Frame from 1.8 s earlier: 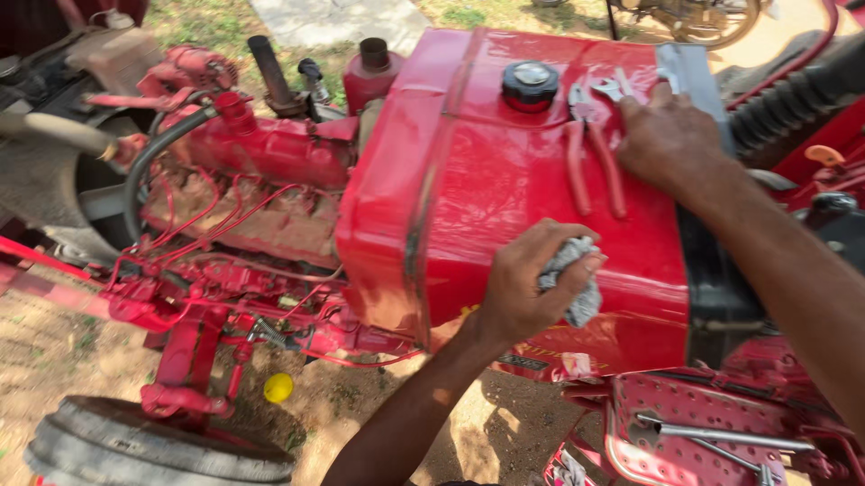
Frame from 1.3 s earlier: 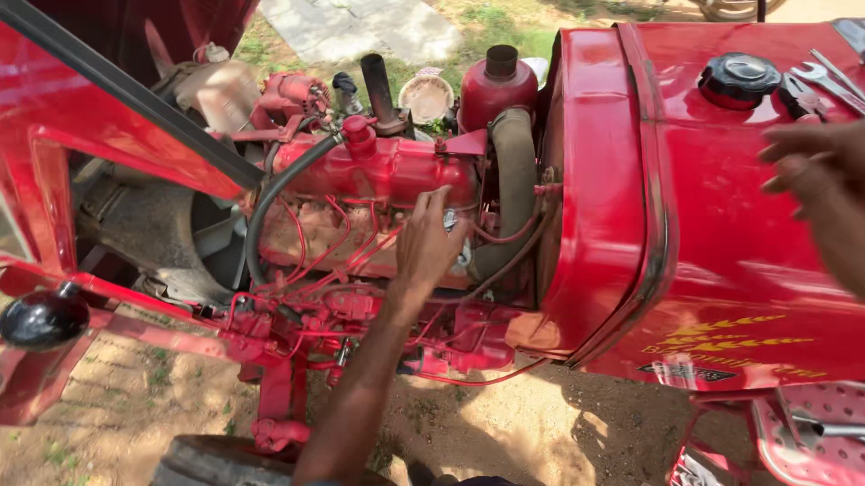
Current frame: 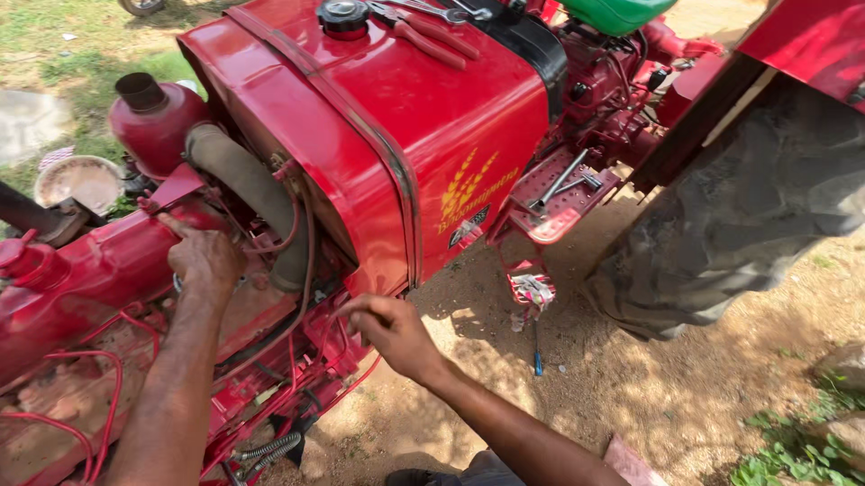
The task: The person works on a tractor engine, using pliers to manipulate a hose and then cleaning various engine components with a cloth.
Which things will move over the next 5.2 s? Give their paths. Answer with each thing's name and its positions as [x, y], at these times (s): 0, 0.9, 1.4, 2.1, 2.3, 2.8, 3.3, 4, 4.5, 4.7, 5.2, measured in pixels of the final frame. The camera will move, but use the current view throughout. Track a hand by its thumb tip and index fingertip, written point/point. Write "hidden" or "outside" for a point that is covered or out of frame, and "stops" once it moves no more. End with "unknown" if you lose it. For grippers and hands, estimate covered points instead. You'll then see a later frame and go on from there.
grey cloth rag: [180, 281] outside outside hidden hidden hidden hidden outside outside outside outside
left hand: [242, 244]/[211, 238] outside outside unknown
right hand: [360, 315]/[345, 313] outside outside unknown

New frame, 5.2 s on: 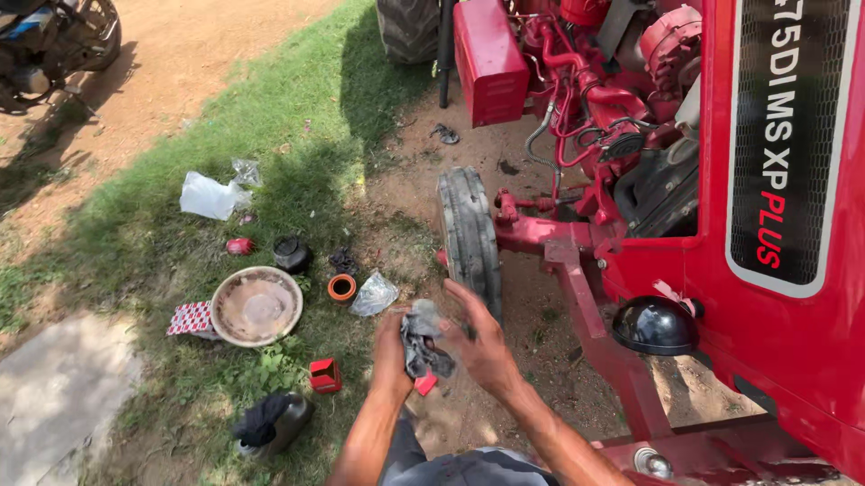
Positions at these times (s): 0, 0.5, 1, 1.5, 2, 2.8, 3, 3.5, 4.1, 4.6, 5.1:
grey cloth rag: [423, 342] [420, 179] [415, 79] [413, 3] outside outside outside outside outside outside outside
left hand: [400, 308]/[420, 307] [380, 184]/[406, 192] [420, 112]/[422, 115] outside/[440, 2] outside outside outside outside outside outside outside
right hand: [441, 327]/[447, 282] [419, 148]/[412, 151] [408, 62]/[405, 58] outside outside outside outside outside outside outside outside

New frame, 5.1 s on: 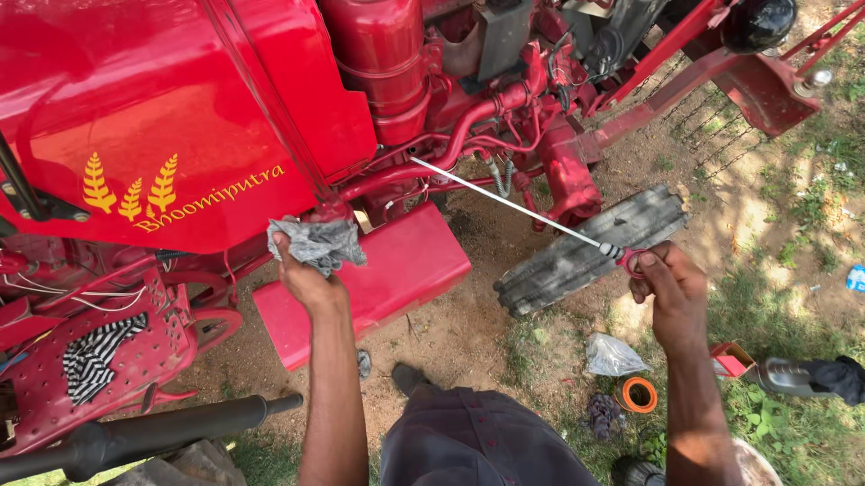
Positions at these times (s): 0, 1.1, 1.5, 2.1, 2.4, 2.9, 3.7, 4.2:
grey cloth rag: [319, 244] [426, 139] [433, 196] stops
oil dipstick with red handle: [527, 212] [466, 110] [450, 106] [451, 137] hidden hidden hidden [477, 177]
left hand: [286, 232]/[300, 219] [428, 148]/[428, 134] [421, 194]/[421, 186] [421, 188]/[417, 179] stops
right hand: [637, 257]/[626, 268] [492, 119]/[501, 126] [465, 123]/[474, 129] [463, 156]/[455, 153] [432, 164]/[428, 161] [420, 146]/[414, 143] [444, 153]/[435, 154] [527, 202]/[519, 214]

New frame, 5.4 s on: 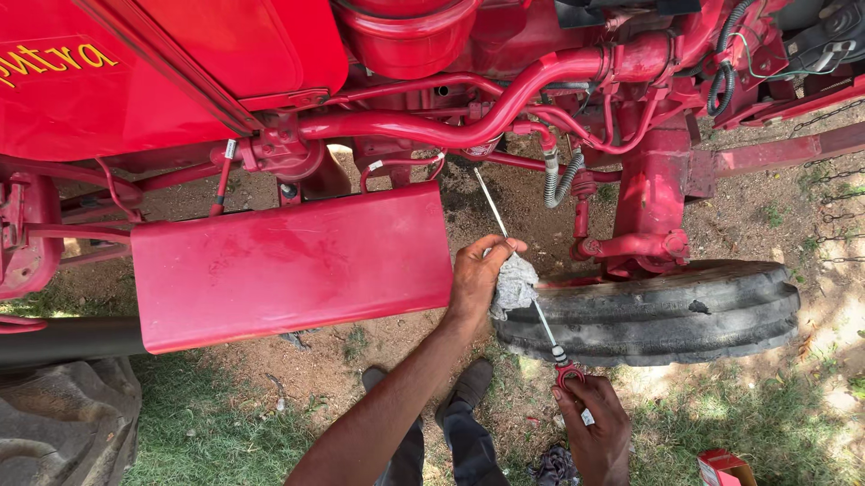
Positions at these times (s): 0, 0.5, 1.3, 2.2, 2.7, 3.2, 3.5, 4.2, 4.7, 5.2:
grey cloth rag: [514, 285] [511, 283] [488, 273] [509, 278] [507, 256] [477, 232] [471, 254] [474, 250] stops
oil dipstick with red handle: [526, 278] [523, 274] [524, 261] [519, 270] [540, 286] [570, 284] [516, 228] [517, 183] [456, 165] [476, 171]
left hand: [512, 244]/[525, 250] [511, 243]/[521, 252] [473, 235]/[486, 249] [513, 252]/[512, 251] [508, 233]/[507, 228] [478, 216]/[473, 206] [478, 236]/[465, 226] [479, 233]/[466, 223] [480, 236]/[467, 215] [478, 232]/[463, 226]
right hand: [558, 394]/[561, 385] [593, 371]/[573, 385] [596, 355]/[578, 372] [588, 365]/[573, 382] [608, 375]/[595, 391] [633, 367]/[623, 382] [591, 293]/[586, 310] [545, 205]/[540, 218] [458, 203]/[467, 194] [486, 224]/[497, 212]

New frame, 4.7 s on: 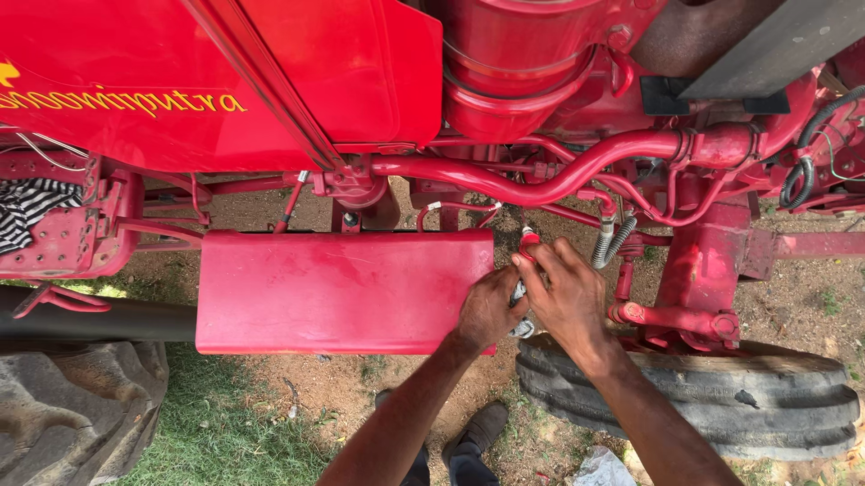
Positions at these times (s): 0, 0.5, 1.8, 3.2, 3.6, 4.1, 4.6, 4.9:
grey cloth rag: [520, 309] [523, 304] [332, 478] outside outside outside outside outside
oil dipstick with red handle: [524, 229] [542, 237] [382, 270] [393, 285] stops
left hand: [531, 295]/[521, 271] [530, 291]/[516, 282] [316, 462]/[314, 425] outside outside outside unknown
right hand: [520, 265]/[529, 257] [543, 288]/[555, 277] [428, 358]/[433, 338] outside outside outside outside outside

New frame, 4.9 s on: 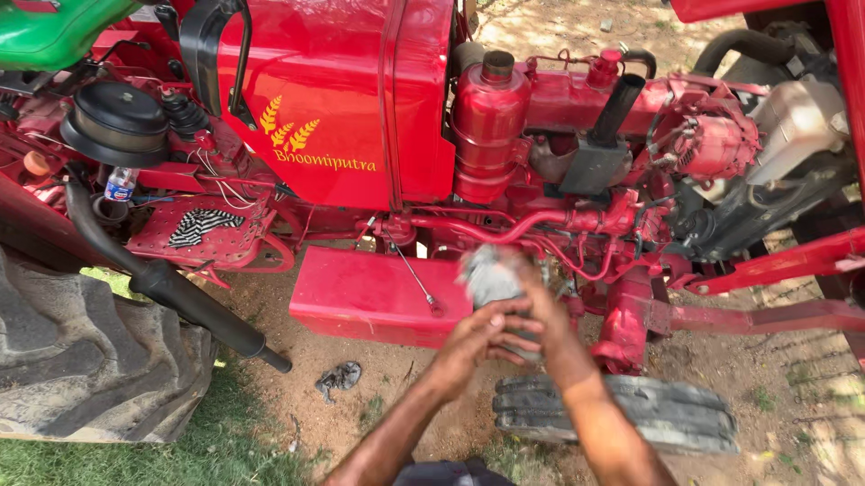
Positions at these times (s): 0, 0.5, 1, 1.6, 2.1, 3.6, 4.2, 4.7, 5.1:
grey cloth rag: [492, 278] [353, 202] [313, 39] [368, 63] [404, 52] [401, 149] [417, 160] [505, 223] [621, 196]
left hand: [480, 316]/[500, 300] [338, 216]/[365, 206] [287, 190]/[312, 191] [330, 185]/[345, 185] [351, 4]/outside outside [406, 60]/[405, 41] [508, 185]/[516, 179] [630, 162]/[632, 162]
right hand: [500, 277]/[489, 260] [355, 185]/[351, 165] [258, 43]/[265, 38] [361, 70]/[357, 34] [391, 13]/outside [424, 168]/[420, 133] [425, 169]/[432, 159] [521, 213]/[514, 208] [694, 122]/[736, 113]

